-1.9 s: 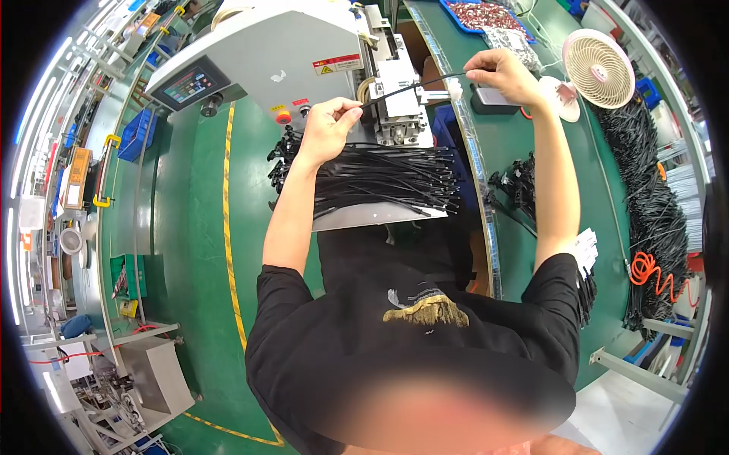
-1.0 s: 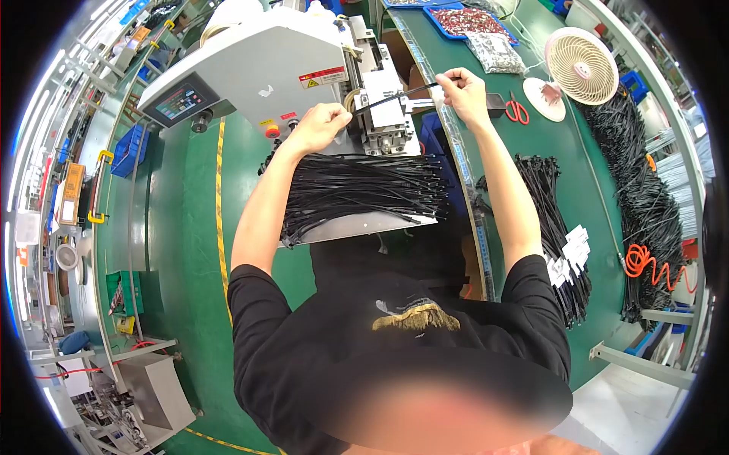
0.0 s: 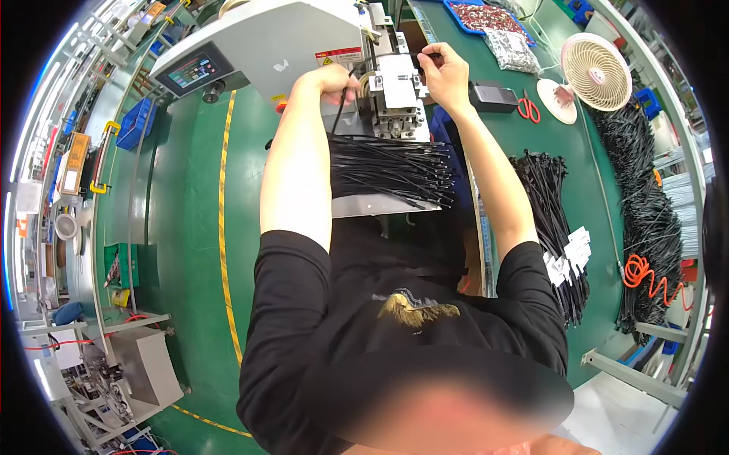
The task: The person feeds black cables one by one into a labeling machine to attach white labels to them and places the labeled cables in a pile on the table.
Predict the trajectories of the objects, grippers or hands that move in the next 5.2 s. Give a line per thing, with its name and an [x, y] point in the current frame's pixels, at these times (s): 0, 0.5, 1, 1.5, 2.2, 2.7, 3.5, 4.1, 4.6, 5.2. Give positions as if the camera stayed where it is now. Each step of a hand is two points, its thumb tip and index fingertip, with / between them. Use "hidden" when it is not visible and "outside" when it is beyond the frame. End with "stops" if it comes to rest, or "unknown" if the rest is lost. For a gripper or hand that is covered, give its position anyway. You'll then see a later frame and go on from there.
black cable: [355, 68] [378, 71] [385, 75] [380, 77] [381, 76] [381, 77] [380, 78] [380, 82] [391, 79] [562, 220]
left hand: [356, 85]/[355, 88] [371, 72]/[372, 76] [376, 75]/[362, 82] [365, 78]/[351, 85] [373, 77]/[367, 83] [373, 78]/[365, 84] [373, 78]/[363, 85] [374, 81]/[364, 88] [368, 87]/[372, 76] [547, 165]/[550, 164]
right hand: [421, 55]/[424, 53] [454, 60]/[455, 57] [456, 74]/[455, 76] [454, 73]/[452, 75] [455, 74]/[450, 75] [453, 73]/[449, 74] [451, 72]/[448, 77] [450, 76]/[448, 80] [476, 75]/[475, 79] [597, 294]/[594, 293]

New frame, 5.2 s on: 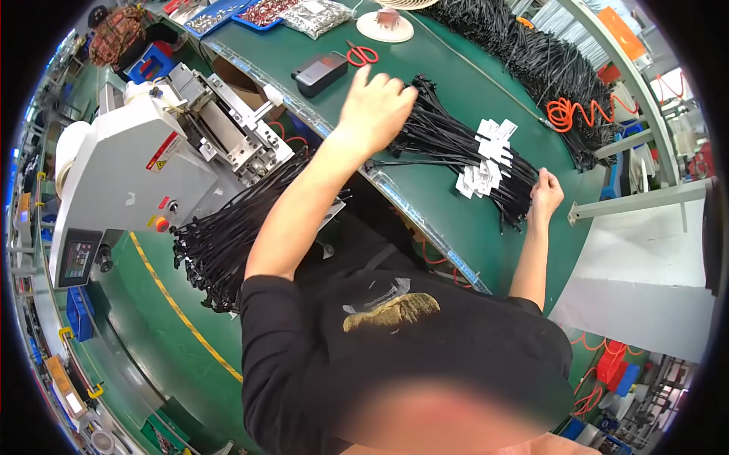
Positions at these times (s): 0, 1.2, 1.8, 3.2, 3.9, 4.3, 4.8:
black cable: hidden hidden [228, 223] [232, 208] [236, 227] stops
left hand: [400, 102]/[403, 99] [205, 447]/outside [416, 253]/[413, 242] [229, 206]/[211, 177] unknown
right hand: [540, 168]/[536, 167] [253, 230]/[252, 226] [225, 212]/[224, 207] [300, 157]/[301, 152] [311, 196]/[301, 193] [299, 196]/[290, 192] [295, 202]/[288, 196]

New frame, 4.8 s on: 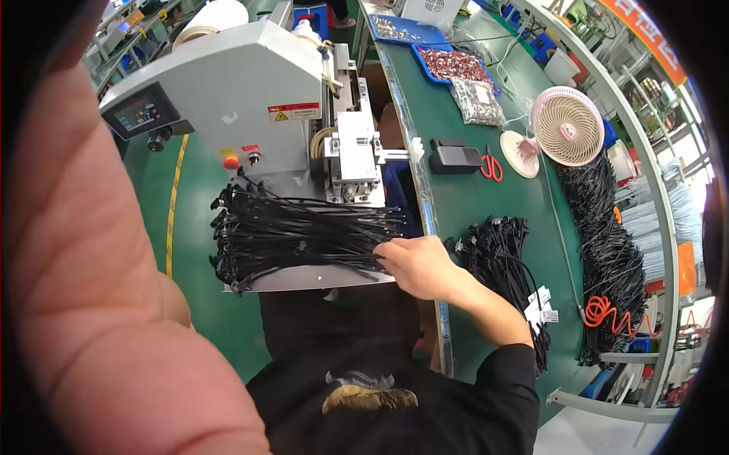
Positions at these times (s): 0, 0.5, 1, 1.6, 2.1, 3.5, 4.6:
black cable: [319, 241] [353, 234] [346, 140] [347, 118] [340, 132] [339, 140] [329, 141]
right hand: [385, 263]/[383, 254] [411, 211]/[409, 203] [438, 139]/[435, 135] [438, 131]/[439, 122] [437, 124]/[434, 124] [423, 130]/[422, 144] [420, 132]/[420, 142]

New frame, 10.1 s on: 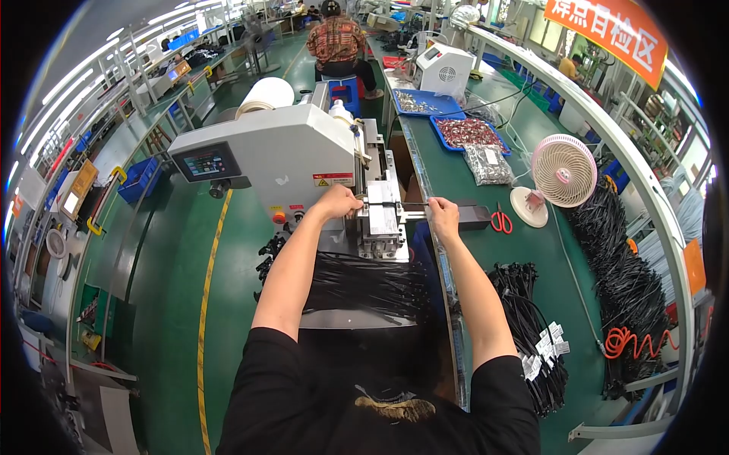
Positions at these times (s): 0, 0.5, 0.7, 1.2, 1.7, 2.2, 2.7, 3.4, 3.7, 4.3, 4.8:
black cable: [367, 202] [366, 203] [366, 203] [367, 203] [367, 203] [367, 205] [371, 202] [516, 311] [526, 322] hidden hidden
left hand: [360, 203]/[354, 209] [358, 204]/[352, 209] [359, 204]/[353, 209] [360, 204]/[353, 209] [360, 203]/[353, 209] [361, 207]/[353, 211] [362, 203]/[354, 205] [470, 270]/[473, 268] [488, 298]/[497, 292] [341, 275]/[340, 267] [325, 280]/[323, 270]

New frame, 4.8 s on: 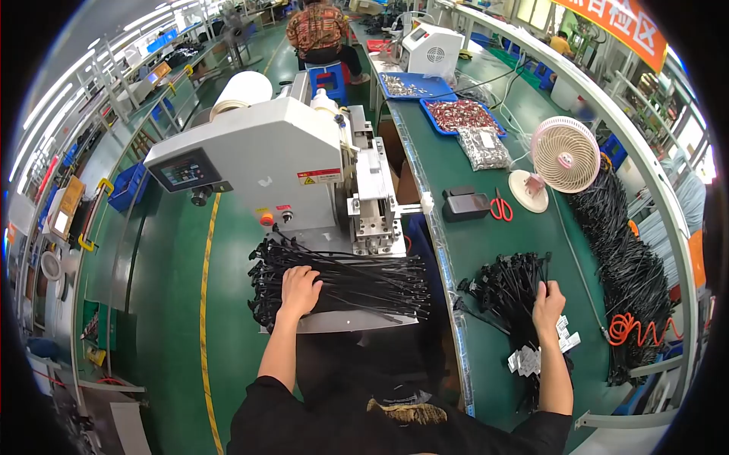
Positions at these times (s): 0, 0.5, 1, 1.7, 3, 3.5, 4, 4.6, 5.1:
black cable: hidden [337, 281] [321, 271] [336, 282] [374, 233] [308, 180] [323, 185] [331, 217] [322, 225]
left hand: [319, 283]/[317, 273] [313, 281]/[314, 278] [294, 269]/[292, 265] [369, 279]/[365, 275] [390, 222]/[411, 203] [327, 184]/[328, 180] [347, 180]/[351, 183] [379, 195]/[387, 185] [383, 214]/[373, 211]
right hand: [539, 284]/[542, 286] [439, 289]/[439, 255] [342, 278]/[349, 276] [400, 272]/[405, 266] [494, 187]/[486, 171] [386, 187]/[393, 188] [418, 176]/[415, 163] [393, 184]/[393, 179] [391, 200]/[392, 200]

